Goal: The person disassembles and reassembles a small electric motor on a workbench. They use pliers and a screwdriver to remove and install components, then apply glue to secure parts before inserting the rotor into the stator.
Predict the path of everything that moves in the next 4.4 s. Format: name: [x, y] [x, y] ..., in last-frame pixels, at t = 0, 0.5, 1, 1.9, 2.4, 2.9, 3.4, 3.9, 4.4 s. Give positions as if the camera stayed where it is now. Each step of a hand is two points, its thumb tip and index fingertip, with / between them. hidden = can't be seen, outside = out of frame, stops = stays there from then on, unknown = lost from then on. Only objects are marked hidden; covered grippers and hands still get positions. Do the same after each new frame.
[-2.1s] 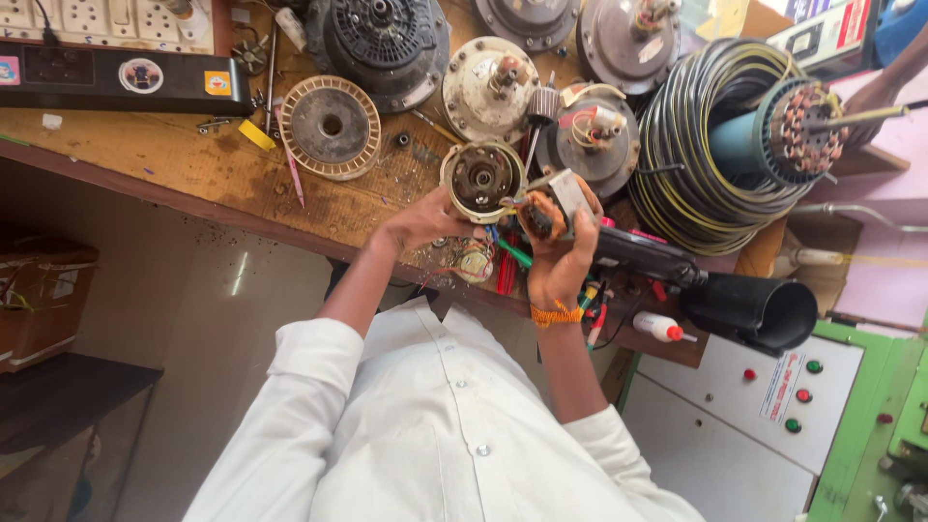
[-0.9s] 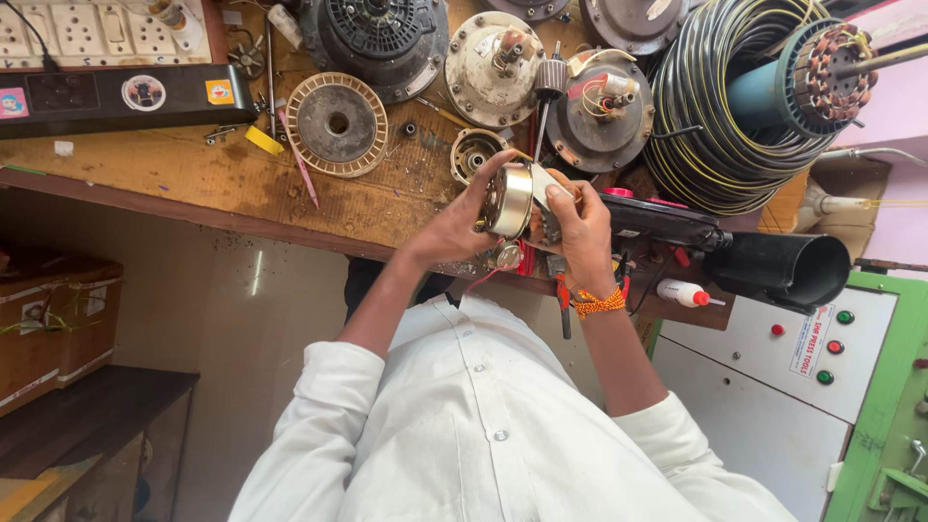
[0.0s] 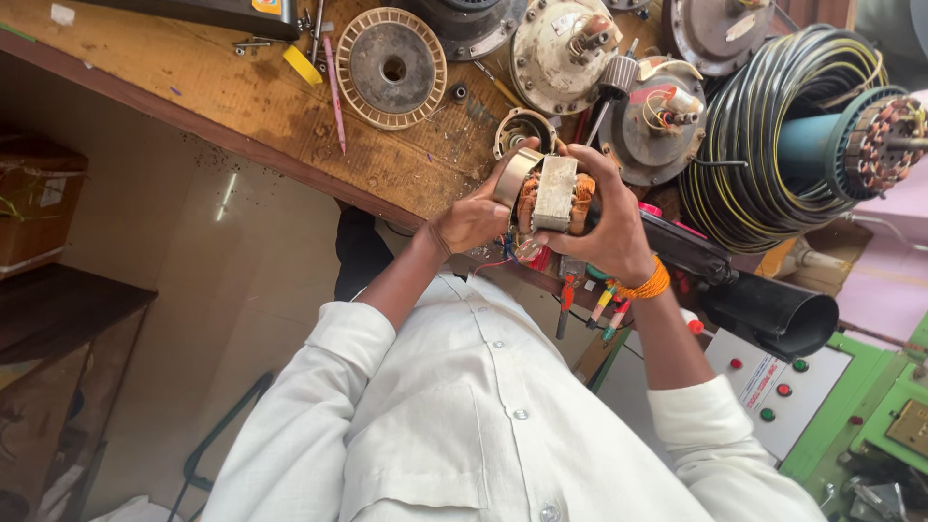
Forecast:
brass-colored motor end cover: [515, 177] [513, 167] [499, 164] [513, 143] [531, 159] [606, 166] [603, 187] [491, 149] hidden
stator with copper windings: [555, 194] [557, 173] [531, 165] [547, 150] [566, 171] [592, 199] [609, 218] [526, 146] [459, 133]
round disc with slotted cream rim: [393, 68] [393, 68] [393, 68] [393, 68] [393, 68] [394, 61] [429, 122] [460, 127] [460, 127]
left hand: [499, 220]/[531, 144] [508, 204]/[523, 121] [506, 217]/[513, 114] [490, 160]/[501, 109] [515, 192]/[511, 123] [360, 69]/[337, 51] [399, 129]/[386, 105] [472, 166]/[475, 122] [415, 177]/[413, 146]
right hand: [538, 241]/[573, 149] [530, 195]/[577, 113] [519, 206]/[534, 137] [551, 134]/[543, 114] [569, 175]/[557, 117] [649, 189]/[601, 142] [660, 205]/[626, 144] [504, 158]/[512, 104] [427, 186]/[425, 102]

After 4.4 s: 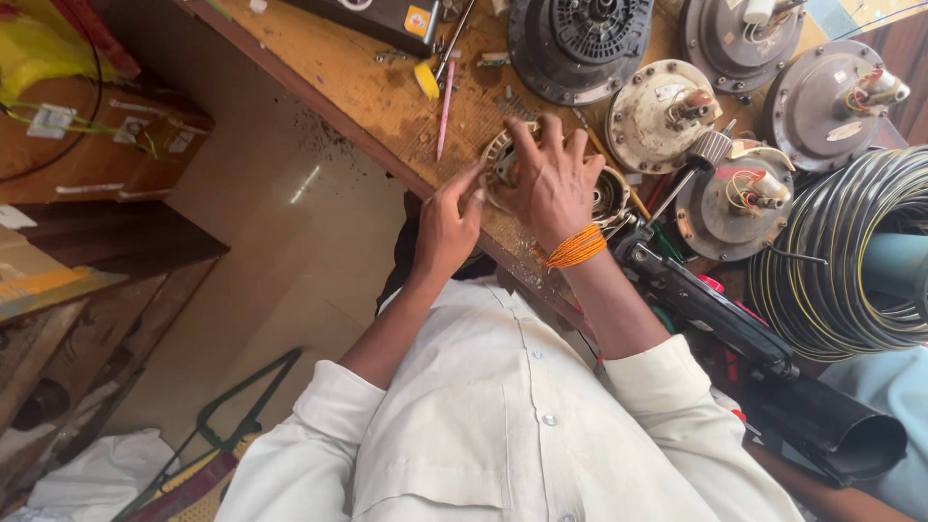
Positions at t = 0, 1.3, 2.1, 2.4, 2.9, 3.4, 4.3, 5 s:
stator with copper windings: [534, 157] [561, 166] [554, 166] [559, 169] [560, 168] [552, 148] [579, 173] [579, 173]
ribbed rotor with steel shaft: [710, 149] [710, 149] [710, 149] [710, 149] [710, 149] [710, 149] [762, 154] [692, 206]
left hand: [482, 187]/[488, 160] [561, 209]/[575, 124] [508, 206]/[552, 117] [514, 205]/[585, 125] [527, 207]/[575, 130] [535, 193]/[577, 116] [488, 103]/[497, 98] [671, 169]/[680, 157]
right hand: [491, 197]/[511, 122] [570, 213]/[591, 196] [534, 209]/[601, 130] [527, 190]/[591, 125] [533, 184]/[583, 118] [532, 171]/[580, 103] [702, 199]/[695, 194] [639, 274]/[611, 268]

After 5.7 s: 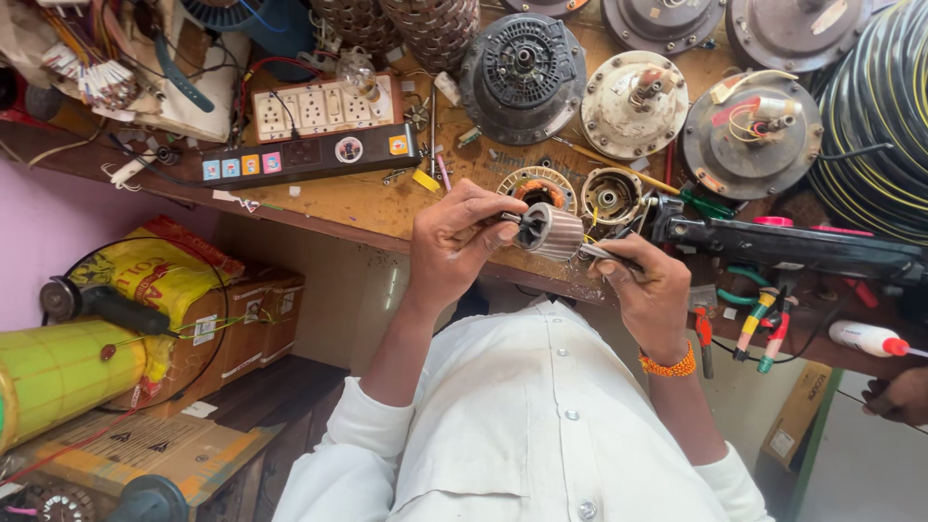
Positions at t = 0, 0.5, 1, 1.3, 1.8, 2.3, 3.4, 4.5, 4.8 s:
ribbed rotor with steel shaft: [551, 232] [515, 238] [496, 283] [415, 420] outside outside [269, 456] outside [273, 495]
left hand: [513, 228]/[517, 206] [468, 224]/[478, 207] [449, 291]/[442, 269] [363, 474]/[356, 453] outside outside outside unknown
right hand: [599, 261]/[597, 249] [578, 264]/[556, 296] [548, 294]/[543, 285] [476, 385]/[470, 382] outside outside [281, 478]/[279, 474] outside outside/[270, 517]

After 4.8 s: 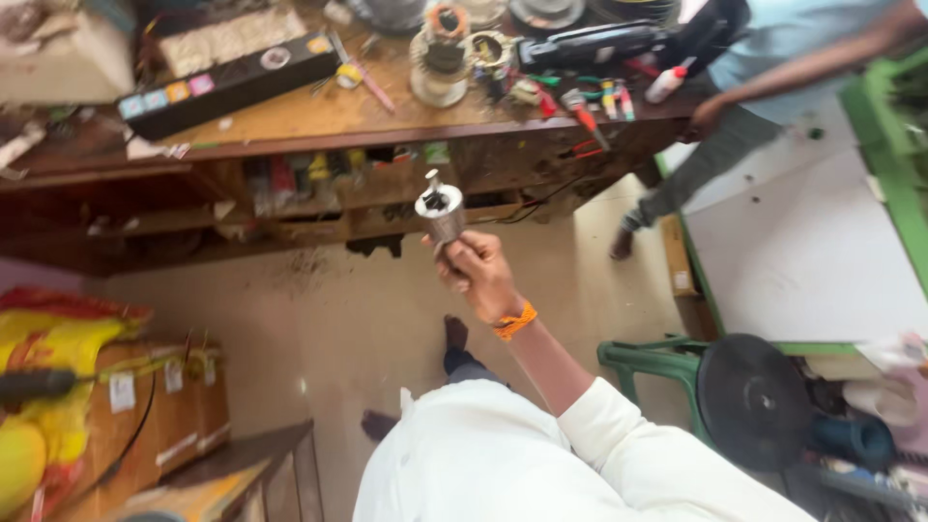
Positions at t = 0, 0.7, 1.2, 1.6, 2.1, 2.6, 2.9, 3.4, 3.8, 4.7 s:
ribbed rotor with steel shaft: [441, 212] [531, 259] [488, 202] [460, 192] [450, 176] [471, 158] [495, 168] [519, 204] [567, 156] [531, 193]
left hand: outside/[141, 510] [422, 254]/[423, 274] [462, 188]/[474, 180] [439, 173]/[447, 168] [426, 157]/[428, 148] [428, 139]/[432, 132] [411, 113]/[407, 110] [401, 114]/[403, 113] [391, 111]/[395, 89] [402, 97]/[411, 85]
right hand: [453, 254]/[437, 252] [544, 276]/[524, 281] [497, 230]/[490, 232] [475, 212]/[474, 205] [467, 198]/[469, 198] [483, 173]/[478, 155] [501, 203]/[499, 202] [531, 215]/[523, 221] [560, 160]/[563, 140] [525, 207]/[522, 206]

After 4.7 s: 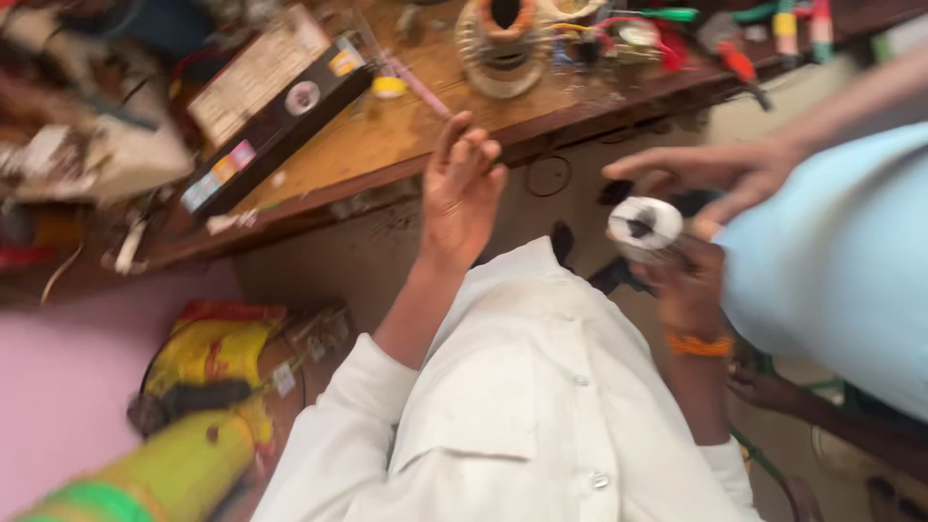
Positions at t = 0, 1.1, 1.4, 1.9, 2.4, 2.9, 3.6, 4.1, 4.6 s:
ribbed rotor with steel shaft: [647, 231] [537, 218] [545, 218] [538, 226] [502, 231] [478, 213] [637, 175] [579, 202] [346, 203]
left hand: [452, 174]/[460, 144] [473, 192]/[488, 182] [486, 191]/[489, 177] [487, 218]/[487, 200] [458, 222]/[461, 204] [443, 211]/[450, 200] [545, 198]/[549, 185] [553, 253]/[530, 189] [324, 228]/[340, 176]
right hand: [640, 252]/[636, 249] [567, 242]/[557, 231] [575, 240]/[568, 224] [571, 245]/[566, 223] [537, 230]/[521, 230] [584, 217]/[558, 206] [725, 153]/[698, 161] [623, 184]/[607, 190] [509, 193]/[499, 201]

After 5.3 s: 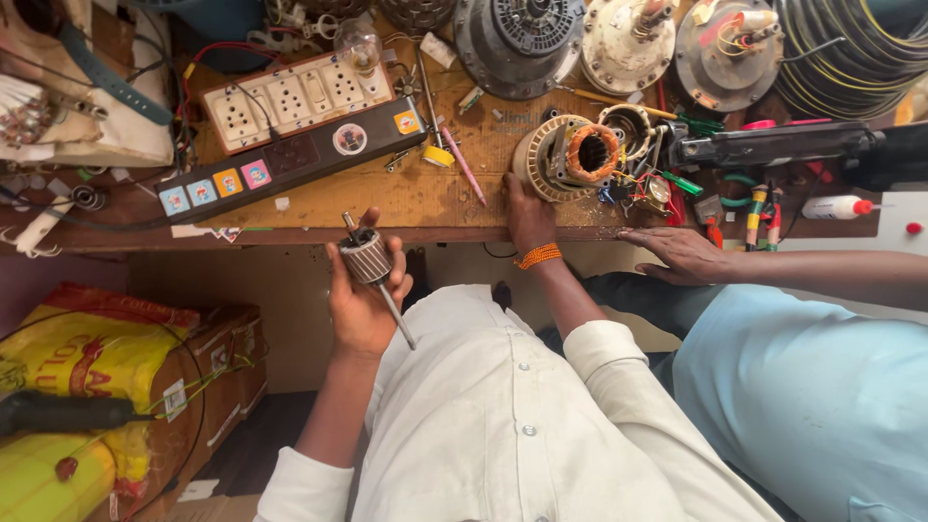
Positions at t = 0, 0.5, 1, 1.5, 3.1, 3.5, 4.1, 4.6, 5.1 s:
ribbed rotor with steel shaft: [365, 257] [420, 262] [463, 292] [482, 300] [476, 273] [509, 325] [556, 401] [466, 267] [462, 192]
left hand: [325, 244]/[374, 209] [385, 242]/[418, 198] [445, 272]/[457, 213] [473, 290]/[465, 217] [473, 236]/[492, 261] [524, 335]/[534, 346] [558, 371]/[569, 371] [458, 236]/[471, 240] [456, 180]/[475, 148]
right hand: [520, 197]/[513, 172] [498, 206]/[496, 203] [504, 262]/[505, 254] [523, 282]/[523, 219] [608, 330]/[590, 320] [604, 428]/[589, 415] [705, 448]/[692, 435] [662, 343]/[648, 335] [804, 204]/[833, 201]

